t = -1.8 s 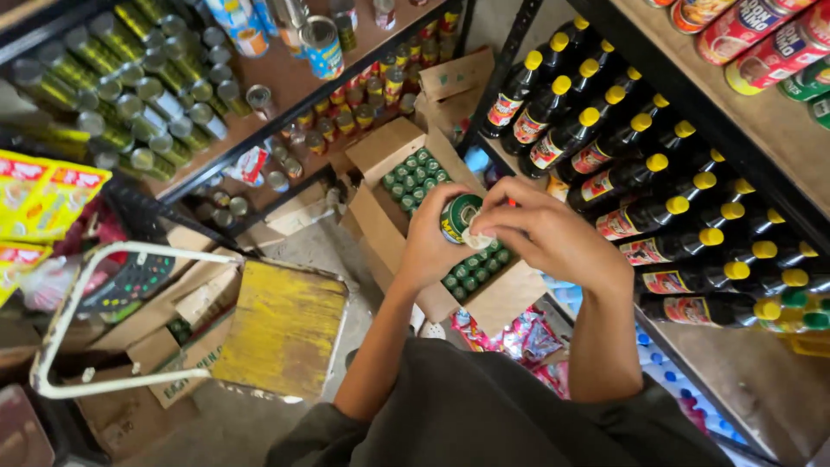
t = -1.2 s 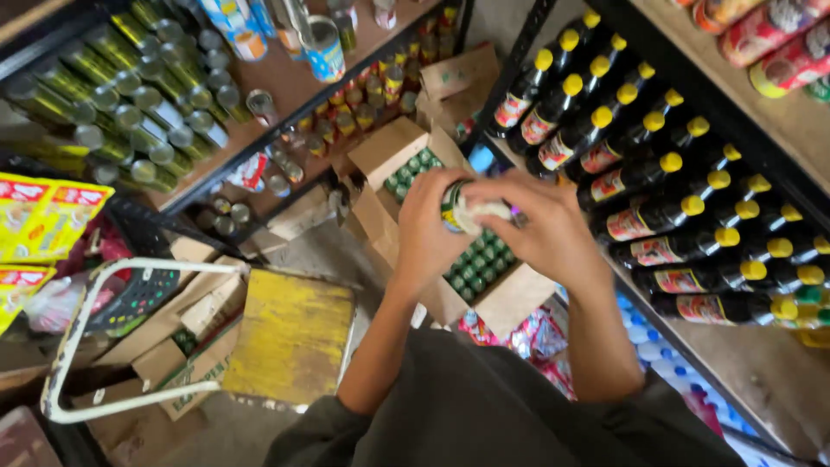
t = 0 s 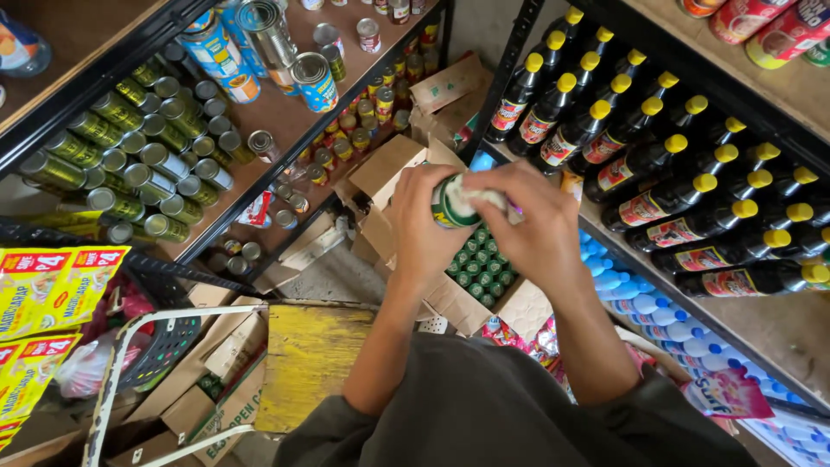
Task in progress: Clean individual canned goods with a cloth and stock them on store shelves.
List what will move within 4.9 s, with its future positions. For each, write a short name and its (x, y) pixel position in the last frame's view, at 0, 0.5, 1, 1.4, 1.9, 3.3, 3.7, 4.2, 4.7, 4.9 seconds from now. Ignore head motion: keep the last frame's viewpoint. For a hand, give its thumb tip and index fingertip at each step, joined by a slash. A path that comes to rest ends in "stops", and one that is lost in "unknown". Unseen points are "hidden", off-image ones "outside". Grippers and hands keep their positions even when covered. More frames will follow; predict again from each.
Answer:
green Mega sardine can: (453, 202) (480, 208) (518, 217) (509, 202) (520, 208) (522, 210) (518, 211) (528, 212) (522, 211) (510, 210)
small white cloth: (477, 198) (502, 214) (536, 231) (539, 223) (519, 226) (525, 228) (531, 228) (523, 236) (524, 229) (527, 224)
left hand: (480, 196)/(458, 173) (505, 212)/(493, 184) (537, 224)/(540, 193) (491, 161)/(519, 176) (497, 171)/(536, 190) (504, 172)/(532, 195) (497, 173)/(530, 194) (512, 176)/(541, 198) (501, 177)/(540, 197) (495, 177)/(523, 193)
right hand: (469, 196)/(463, 184) (497, 212)/(487, 201) (525, 225)/(522, 217) (539, 226)/(538, 214) (521, 241)/(509, 239) (536, 238)/(523, 244) (544, 236)/(532, 242) (537, 240)/(525, 248) (533, 237)/(523, 244) (542, 227)/(530, 237)

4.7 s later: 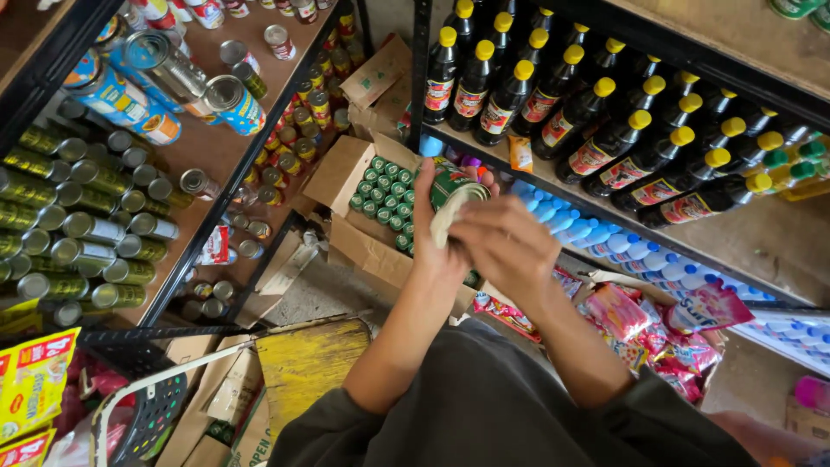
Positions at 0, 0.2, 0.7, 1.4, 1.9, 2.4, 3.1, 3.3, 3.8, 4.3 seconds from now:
green Mega sardine can: (455, 193) (443, 196) (439, 201) (554, 191) (789, 81) outside outside outside hidden hidden
small white cloth: (447, 217) (449, 211) (443, 231) (567, 239) (742, 162) (787, 38) (774, 59) (785, 50) (729, 84) (524, 222)
left hand: (425, 166)/(469, 174) (418, 167)/(452, 175) (411, 163)/(447, 173) (563, 164)/(576, 181) outside/(801, 38) outside outside outside (711, 93)/(747, 67) (515, 226)/(518, 214)
right hand: (458, 221)/(450, 232) (464, 209)/(455, 223) (458, 238)/(450, 245) (581, 238)/(575, 251) (731, 178)/(740, 161) (776, 52)/(794, 21) (767, 68)/(774, 46) (786, 58)/(789, 36) (715, 91)/(725, 74) (510, 235)/(517, 211)

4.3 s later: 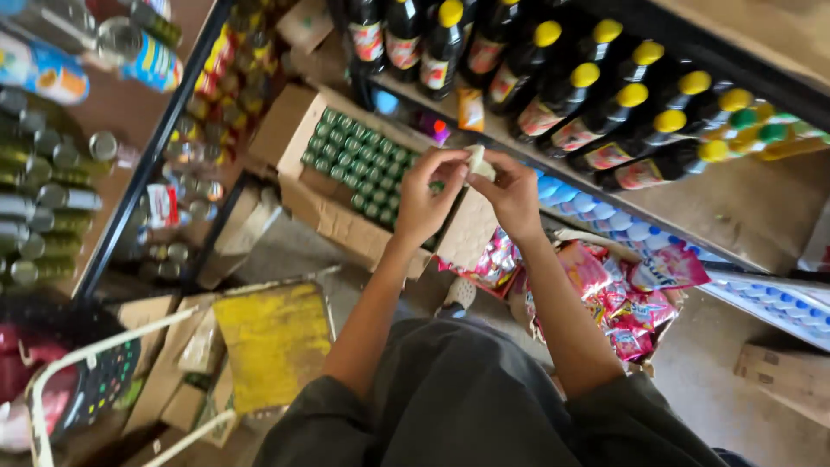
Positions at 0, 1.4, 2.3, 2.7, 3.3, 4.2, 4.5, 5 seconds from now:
small white cloth: (477, 163) (408, 241) (400, 209) (442, 144) (750, 256) outside outside outside
green Mega sardine can: hidden (318, 163) (312, 162) (428, 161) (675, 253) outside outside outside
left hand: (464, 167)/(468, 153) (307, 160)/(307, 149) (317, 164)/(287, 153) (417, 137)/(417, 120) (700, 233)/(717, 213) outside outside outside
right hand: (464, 179)/(472, 152) (402, 249)/(406, 241) (400, 212)/(401, 200) (446, 156)/(438, 130) (686, 302)/(741, 251) outside outside outside

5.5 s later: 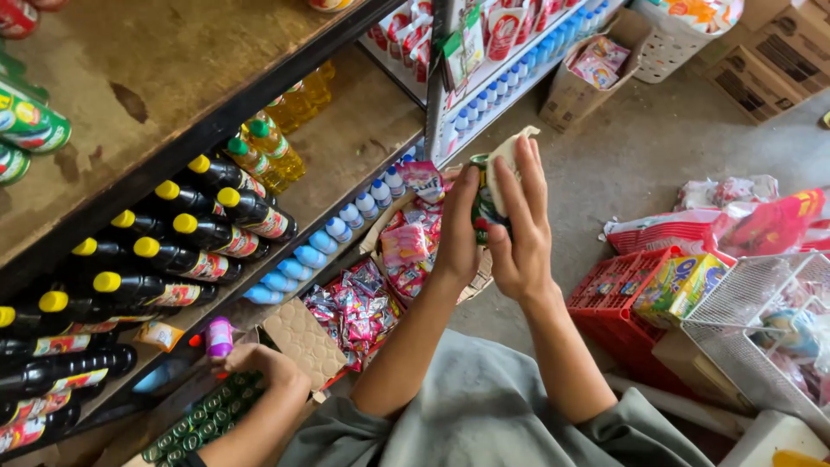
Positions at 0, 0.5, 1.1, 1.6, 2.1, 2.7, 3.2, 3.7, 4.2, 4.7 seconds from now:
small white cloth: (507, 161) (525, 182) (524, 202) (565, 193) (566, 175) (543, 191) (584, 210) (567, 224) (531, 218) (519, 201)
green Mega sardine can: (486, 197) (502, 206) (512, 179) (544, 200) (527, 206) (522, 201) (580, 185) (562, 191) (523, 195) (501, 208)
left hand: (487, 186)/(492, 161) (497, 177)/(516, 175) (489, 157)/(506, 164) (535, 175)/(553, 188) (524, 184)/(545, 190) (515, 172)/(542, 182) (569, 161)/(579, 154) (549, 164)/(562, 167) (511, 177)/(515, 182) (485, 180)/(495, 183)
right hand: (494, 233)/(496, 163) (503, 258)/(510, 187) (501, 268)/(507, 209) (534, 257)/(547, 199) (540, 244)/(552, 176) (516, 262)/(524, 199) (537, 276)/(561, 222) (527, 284)/(553, 226) (510, 277)/(521, 217) (506, 267)/(507, 205)

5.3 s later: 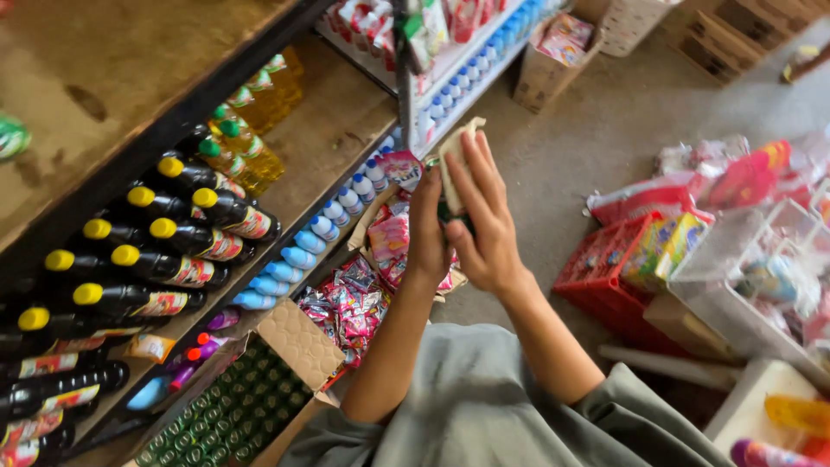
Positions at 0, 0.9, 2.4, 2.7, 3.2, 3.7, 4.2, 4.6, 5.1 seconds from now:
small white cloth: (456, 156) (157, 298) (140, 252) (161, 290) (127, 273) (123, 304) (125, 304) (131, 307) (128, 320)
green Mega sardine can: (449, 198) (184, 305) (219, 266) (188, 279) (201, 289) (189, 311) (180, 307) (191, 319) (194, 324)
left hand: (435, 171)/(462, 167) (145, 289)/(154, 271) (184, 254)/(192, 227) (156, 273)/(169, 251) (142, 269)/(183, 241) (137, 296)/(178, 277) (141, 300)/(161, 265) (138, 303)/(150, 271) (160, 298)/(156, 261)
right hand: (447, 230)/(445, 160) (205, 344)/(154, 300) (186, 311)/(139, 253) (204, 331)/(155, 285) (178, 317)/(124, 264) (174, 356)/(118, 306) (183, 358)/(123, 306) (180, 355)/(126, 304) (178, 368)/(125, 318)

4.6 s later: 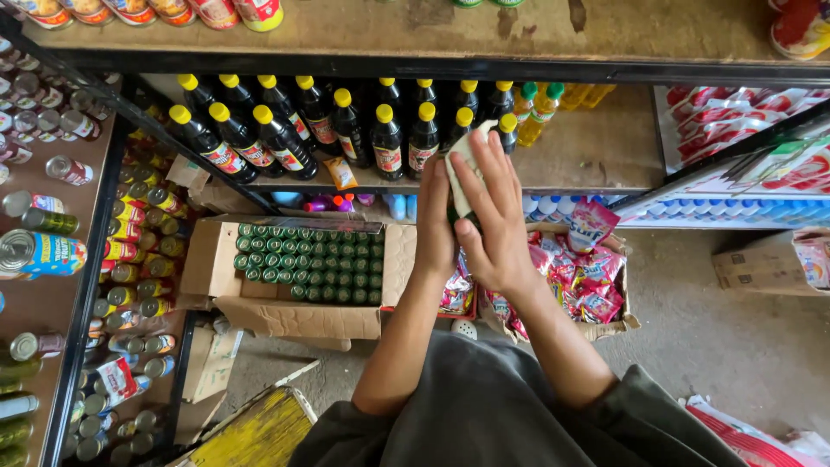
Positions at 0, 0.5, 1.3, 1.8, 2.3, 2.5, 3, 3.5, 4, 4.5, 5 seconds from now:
small white cloth: (463, 163) (454, 171) (491, 162) (537, 169) (529, 206) (569, 189) (656, 242) (696, 249) (705, 235) (698, 237) (720, 235)
green Mega sardine can: (455, 204) (446, 207) (473, 200) (489, 203) (495, 199) (533, 205) (604, 227) (640, 235) (655, 213) stops
left hand: (448, 161)/(464, 144) (459, 170)/(466, 140) (467, 170)/(492, 153) (525, 240)/(506, 158) (521, 208)/(514, 165) (549, 222)/(556, 172) (605, 243)/(637, 204) (662, 254)/(686, 211) (672, 227)/(688, 191) (677, 225)/(691, 190) (662, 223)/(694, 185)
right hand: (459, 229)/(453, 157) (451, 236)/(445, 165) (490, 215)/(495, 142) (549, 185)/(536, 157) (530, 212)/(523, 204) (565, 198)/(562, 198) (652, 227)/(651, 210) (666, 228)/(678, 220) (678, 223)/(689, 217) (693, 236)/(696, 243) (693, 214)/(698, 227)

